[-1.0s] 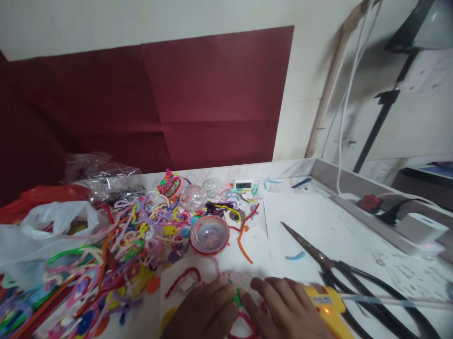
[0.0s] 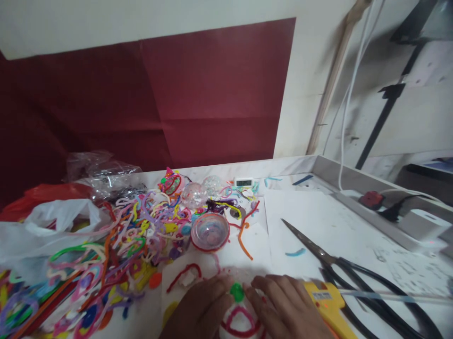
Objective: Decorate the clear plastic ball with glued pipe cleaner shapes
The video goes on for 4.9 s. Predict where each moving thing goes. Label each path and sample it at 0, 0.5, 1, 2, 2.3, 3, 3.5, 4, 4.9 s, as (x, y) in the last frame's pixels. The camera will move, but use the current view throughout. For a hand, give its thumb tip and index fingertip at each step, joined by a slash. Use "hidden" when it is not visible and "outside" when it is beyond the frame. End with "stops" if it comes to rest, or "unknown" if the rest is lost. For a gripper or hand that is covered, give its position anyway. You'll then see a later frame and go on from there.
clear plastic ball with red pipe cleaners and green button: (239, 303) (244, 304) (239, 302) (238, 304) (237, 301) (234, 298) (229, 285) (224, 272) (202, 258)
left hand: (220, 314)/(232, 298) outside/(242, 292) (227, 324)/(229, 284) (234, 333)/(220, 271) (231, 331)/(226, 271) (215, 316)/(218, 275) (221, 328)/(193, 250) (199, 260)/(208, 254) (178, 254)/(184, 235)

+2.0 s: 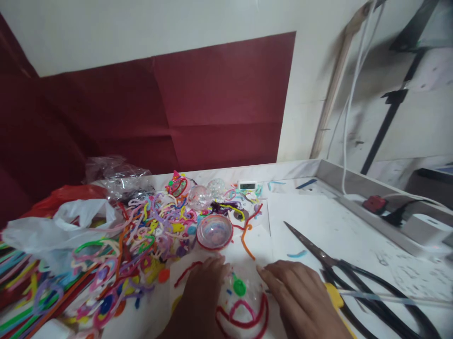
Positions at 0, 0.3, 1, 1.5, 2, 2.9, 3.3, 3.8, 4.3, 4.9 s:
clear plastic ball with red pipe cleaners and green button: (241, 298) (239, 297) (236, 289) (232, 277) (228, 267) (207, 254) (215, 265) (231, 313) (227, 314) (225, 304)
left hand: (237, 327)/(223, 268) (234, 325)/(229, 267) (219, 306)/(222, 267) (224, 316)/(199, 245) (205, 254)/(213, 250) (186, 250)/(191, 233) (192, 260)/(196, 250) (206, 285)/(215, 278) unknown
right hand: (271, 310)/(257, 274) (288, 300)/(268, 272) (261, 266)/(246, 260) (260, 264)/(251, 251) (251, 251)/(248, 247) (253, 267)/(247, 257) (257, 268)/(250, 258) (243, 283)/(235, 288) (236, 282)/(235, 288) (234, 276)/(236, 289)

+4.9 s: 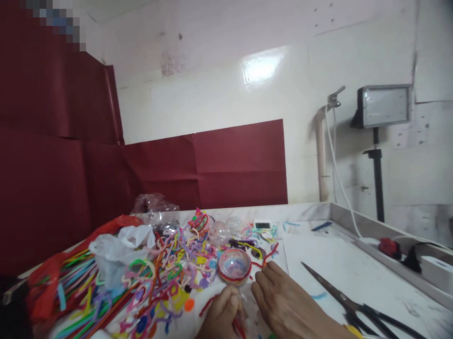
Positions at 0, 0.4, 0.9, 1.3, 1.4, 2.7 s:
clear plastic ball with red pipe cleaners and green button: (250, 315) (251, 319) (252, 320) (258, 313) stops
large black-handled scissors: (360, 313) (360, 313) (360, 313) (360, 313) (360, 313) (369, 305)
left hand: (238, 291)/(238, 313) (238, 292)/(238, 313) (247, 297)/(242, 319) unknown
right hand: (256, 290)/(258, 300) (256, 292)/(262, 302) (259, 304)/(263, 308) (334, 275)/(325, 278) (371, 293)/(366, 296) (405, 336)/(384, 306)

